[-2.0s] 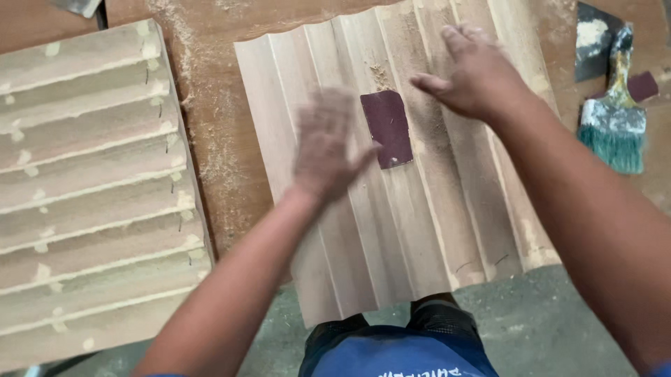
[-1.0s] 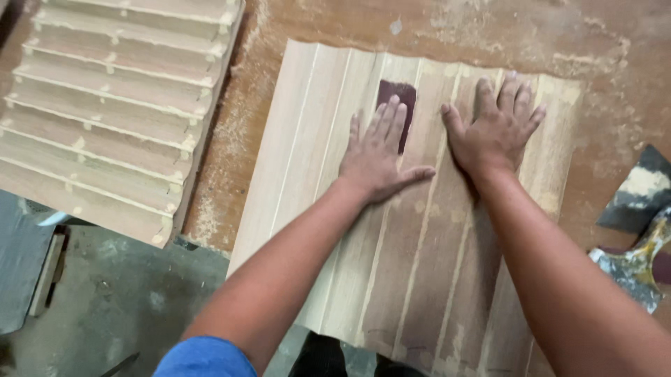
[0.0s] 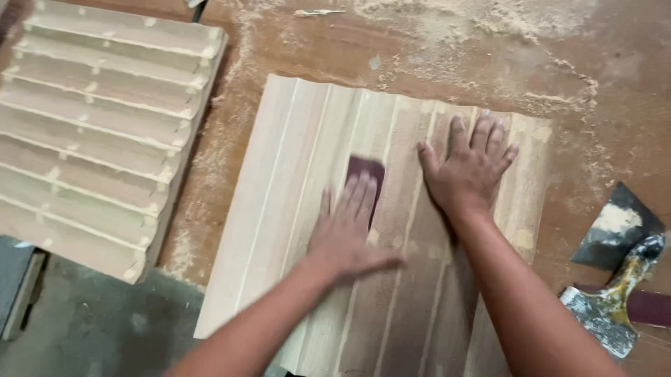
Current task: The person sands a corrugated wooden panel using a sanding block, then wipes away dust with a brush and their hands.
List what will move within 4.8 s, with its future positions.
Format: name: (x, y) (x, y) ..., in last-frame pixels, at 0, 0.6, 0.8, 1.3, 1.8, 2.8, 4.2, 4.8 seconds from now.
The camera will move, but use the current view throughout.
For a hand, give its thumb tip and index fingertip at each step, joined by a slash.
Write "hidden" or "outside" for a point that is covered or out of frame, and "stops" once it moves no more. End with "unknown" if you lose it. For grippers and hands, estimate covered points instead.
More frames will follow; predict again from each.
maroon sandpaper block: (363, 192) (378, 124) (370, 162) (373, 161) (371, 164) (383, 125) (377, 127) (383, 113)
left hand: (413, 266)/(375, 186) (434, 184)/(392, 114) (414, 238)/(382, 157) (417, 237)/(383, 156) (415, 237)/(381, 160) (436, 170)/(393, 97) (432, 171)/(388, 106) (433, 157)/(388, 88)
right hand: (421, 146)/(457, 122) (421, 144)/(457, 120) (421, 146)/(460, 120) (423, 144)/(460, 120) (422, 145)/(458, 121) (425, 148)/(459, 119) (436, 141)/(453, 120) (434, 139)/(452, 115)

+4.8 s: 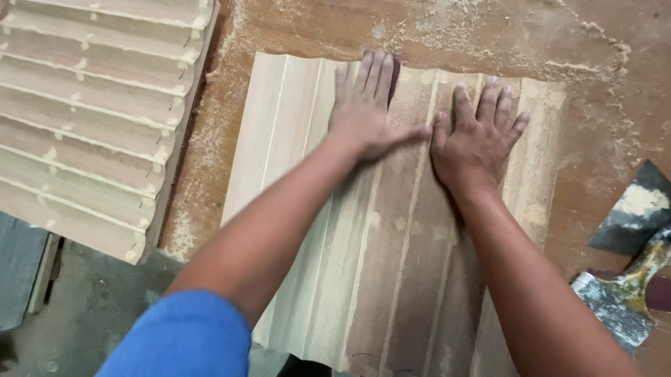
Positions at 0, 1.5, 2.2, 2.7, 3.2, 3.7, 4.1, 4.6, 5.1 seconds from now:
maroon sandpaper block: (383, 84) (375, 108) (364, 166) (374, 120) (379, 91) (376, 102) (358, 190) (348, 236) (337, 255)
left hand: (437, 132)/(389, 57) (434, 156)/(383, 80) (420, 227)/(374, 144) (433, 175)/(383, 96) (438, 135)/(383, 60) (436, 142)/(384, 72) (411, 246)/(369, 166) (402, 296)/(358, 204) (391, 311)/(342, 226)

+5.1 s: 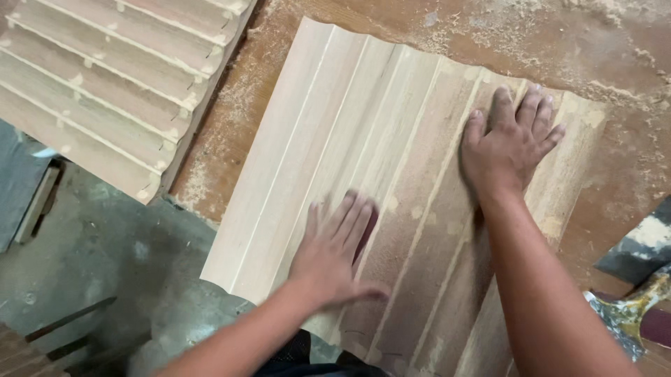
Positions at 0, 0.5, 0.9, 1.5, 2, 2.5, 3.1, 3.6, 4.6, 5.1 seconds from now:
maroon sandpaper block: (356, 230) (389, 159) (350, 250) (405, 131) (387, 95) (397, 79) (392, 88) (405, 60) (410, 61) (399, 89)
left hand: (398, 295)/(370, 202) (429, 206)/(402, 128) (323, 274)/(354, 257) (374, 72)/(404, 45) (399, 29)/(409, 10) stops
right hand: (476, 116)/(499, 91) (473, 118)/(497, 96) (412, 171)/(436, 132) (379, 144)/(408, 149) (344, 100)/(400, 77) (344, 83)/(407, 55) (335, 94)/(400, 70) (351, 62)/(415, 41) (350, 67)/(407, 43) (341, 95)/(392, 74)

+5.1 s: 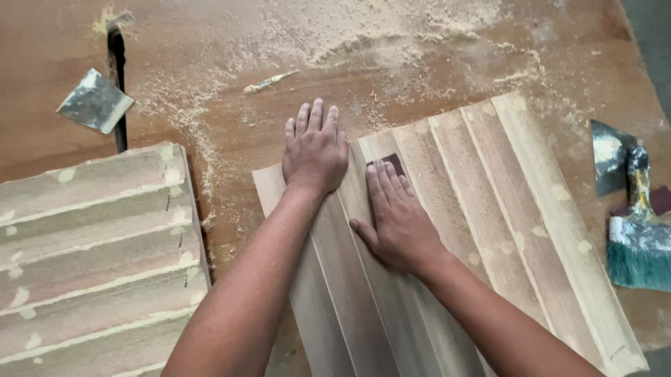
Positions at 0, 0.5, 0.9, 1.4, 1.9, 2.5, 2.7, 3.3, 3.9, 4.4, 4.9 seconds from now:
maroon sandpaper block: (390, 182) (381, 160) (383, 158) (388, 171) (393, 195) (379, 158) (392, 197) (383, 169) (400, 206) (392, 186) (420, 274)
right hand: (348, 221)/(369, 173) (342, 189)/(361, 147) (345, 194)/(362, 146) (351, 220)/(377, 156) (357, 255)/(379, 178) (339, 218)/(367, 142) (354, 261)/(380, 181) (348, 234)/(370, 155) (361, 272)/(383, 190) (349, 249)/(375, 159) (387, 340)/(405, 250)

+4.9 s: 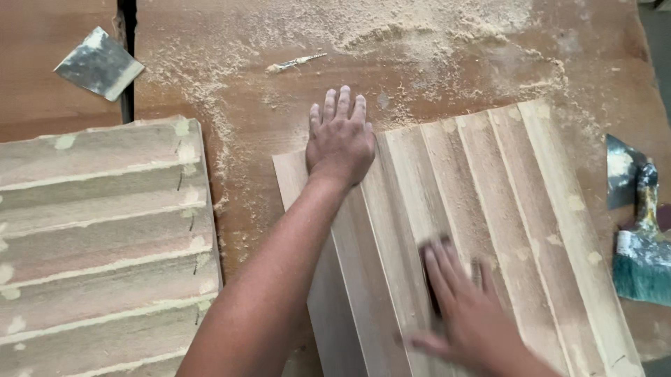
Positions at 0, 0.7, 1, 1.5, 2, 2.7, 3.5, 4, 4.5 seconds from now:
maroon sandpaper block: (440, 274) (409, 160) (441, 263) (439, 265) (445, 295) (403, 159) (407, 162) (410, 159) (412, 158)
right hand: (400, 339)/(428, 249) (361, 219)/(398, 143) (398, 329)/(428, 240) (400, 331)/(425, 240) (414, 370)/(434, 273) (360, 218)/(390, 131) (361, 226)/(397, 140) (365, 220)/(397, 136) (365, 207)/(394, 131)

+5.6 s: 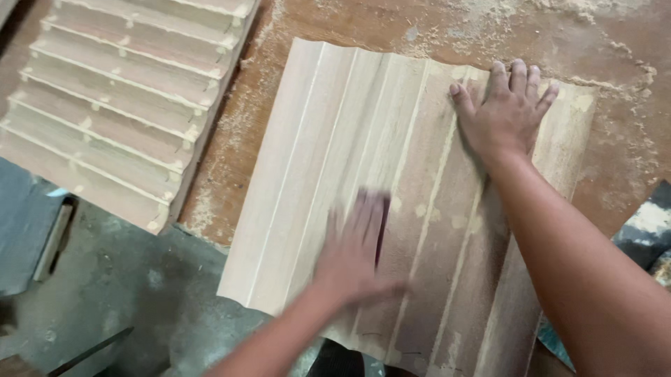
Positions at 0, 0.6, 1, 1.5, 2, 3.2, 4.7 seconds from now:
maroon sandpaper block: (370, 225) (372, 227) (373, 214) (368, 202) (373, 182) (325, 305) (350, 233)
left hand: (424, 288)/(382, 194) (424, 283)/(383, 200) (434, 264)/(388, 198) (432, 254)/(386, 189) (449, 241)/(389, 169) outside/(347, 298) (414, 302)/(365, 218)

